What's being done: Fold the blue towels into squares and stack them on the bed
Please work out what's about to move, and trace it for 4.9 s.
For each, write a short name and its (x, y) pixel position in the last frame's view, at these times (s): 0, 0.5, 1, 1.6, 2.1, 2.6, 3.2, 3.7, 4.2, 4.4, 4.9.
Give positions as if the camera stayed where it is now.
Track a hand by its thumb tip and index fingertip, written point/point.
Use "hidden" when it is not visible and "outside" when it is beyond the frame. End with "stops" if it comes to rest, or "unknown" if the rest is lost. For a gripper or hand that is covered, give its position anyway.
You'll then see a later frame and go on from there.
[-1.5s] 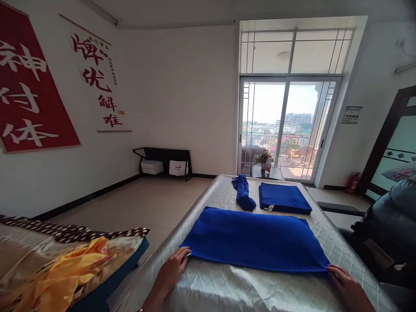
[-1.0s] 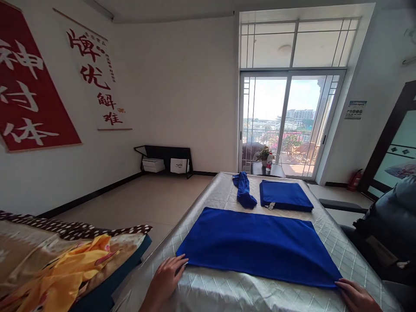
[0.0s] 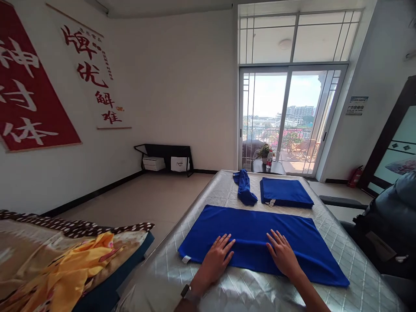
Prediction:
left hand: (232, 253)/(236, 242) (248, 232)/(251, 224) (255, 220)/(255, 213) (222, 212)/(220, 206) (219, 209)/(215, 204) (255, 219)/(256, 212) (213, 211)/(209, 206) (225, 209)/(220, 203) (251, 231)/(249, 221) (222, 234)/(221, 224) (230, 242)/(229, 227)
right hand: (267, 247)/(266, 236) (260, 230)/(261, 221) (256, 221)/(257, 214) (291, 223)/(293, 218) (295, 220)/(298, 213) (256, 220)/(257, 213) (299, 225)/(301, 222) (285, 223)/(287, 217) (265, 235)/(267, 225) (297, 243)/(298, 234) (279, 246)/(280, 233)

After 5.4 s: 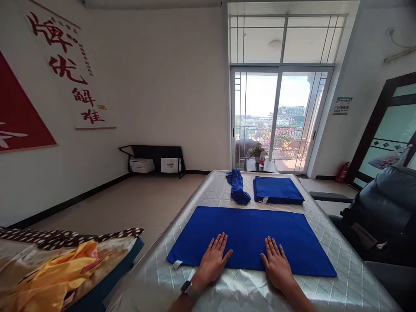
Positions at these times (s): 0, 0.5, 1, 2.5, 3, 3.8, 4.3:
left hand: (229, 252)/(226, 236) (194, 255)/(182, 241) (214, 242)/(207, 230) (202, 234)/(197, 224) (250, 235)/(250, 224) (195, 233)/(191, 224) (204, 226)/(202, 216)
right hand: (262, 254)/(266, 240) (315, 265)/(309, 255) (286, 245)/(286, 234) (297, 239)/(297, 232) (251, 234)/(253, 224) (304, 240)/(306, 230) (295, 231)/(296, 222)

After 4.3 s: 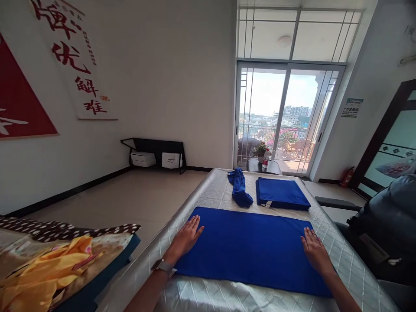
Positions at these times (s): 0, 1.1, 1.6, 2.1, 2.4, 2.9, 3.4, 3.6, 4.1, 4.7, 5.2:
left hand: (202, 230)/(201, 219) (214, 217)/(215, 209) (204, 215)/(203, 208) unknown
right hand: (302, 242)/(303, 232) (290, 226)/(290, 219) (303, 230)/(305, 222) (299, 227)/(300, 219) (256, 221)/(256, 213) (254, 223)/(255, 215) (298, 231)/(301, 227) (301, 232)/(304, 226) (256, 235)/(258, 224) (297, 250)/(299, 239) (269, 254)/(270, 240)

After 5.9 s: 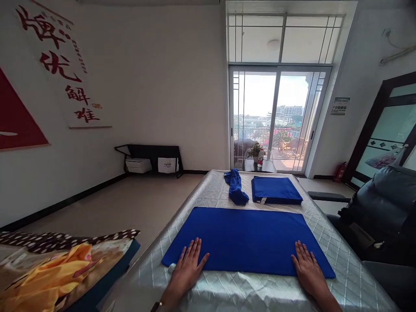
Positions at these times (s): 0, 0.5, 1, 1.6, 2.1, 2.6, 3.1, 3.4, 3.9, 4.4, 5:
left hand: (205, 259)/(204, 244) (188, 258)/(180, 247) (197, 249)/(195, 236) (250, 241)/(246, 229) (210, 243)/(212, 233) (187, 240)/(185, 229) (249, 229)/(247, 217) (248, 229)/(245, 218) (209, 228)/(207, 221) (211, 221)/(209, 213) (248, 217)/(246, 210)
right hand: (294, 262)/(294, 249) (314, 269)/(312, 256) (301, 256)/(300, 244) (249, 242)/(249, 230) (290, 246)/(292, 235) (309, 248)/(310, 238) (249, 227)/(250, 217) (249, 227)/(250, 218) (287, 232)/(290, 224) unknown

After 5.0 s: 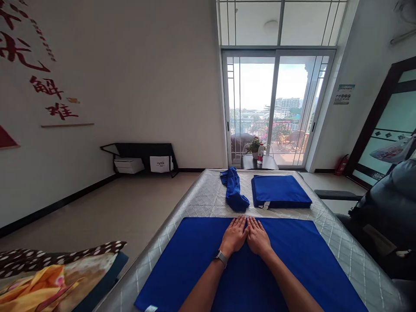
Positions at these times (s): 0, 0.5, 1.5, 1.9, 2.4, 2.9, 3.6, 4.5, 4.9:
left hand: (249, 229)/(247, 218) (222, 227)/(224, 218) (192, 225)/(191, 217) (244, 227)/(243, 218) (250, 232)/(250, 221) (196, 226)/(198, 219) (192, 222)/(191, 214) (249, 237)/(249, 226) (197, 248)/(202, 236)
right hand: (248, 231)/(247, 219) (280, 229)/(280, 219) unknown

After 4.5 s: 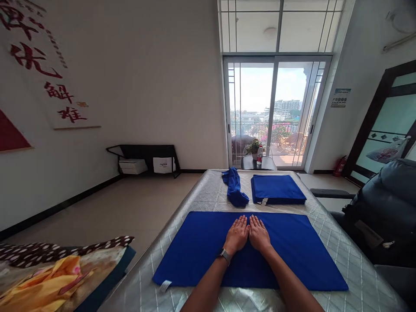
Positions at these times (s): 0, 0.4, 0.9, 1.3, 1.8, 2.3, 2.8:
left hand: (248, 229)/(248, 219) (202, 238)/(206, 229) (221, 243)/(222, 230) (242, 256)/(243, 240) (178, 268)/(179, 252) (180, 269)/(180, 252) (240, 265)/(243, 255)
right hand: (249, 228)/(250, 219) (276, 235)/(279, 226) unknown

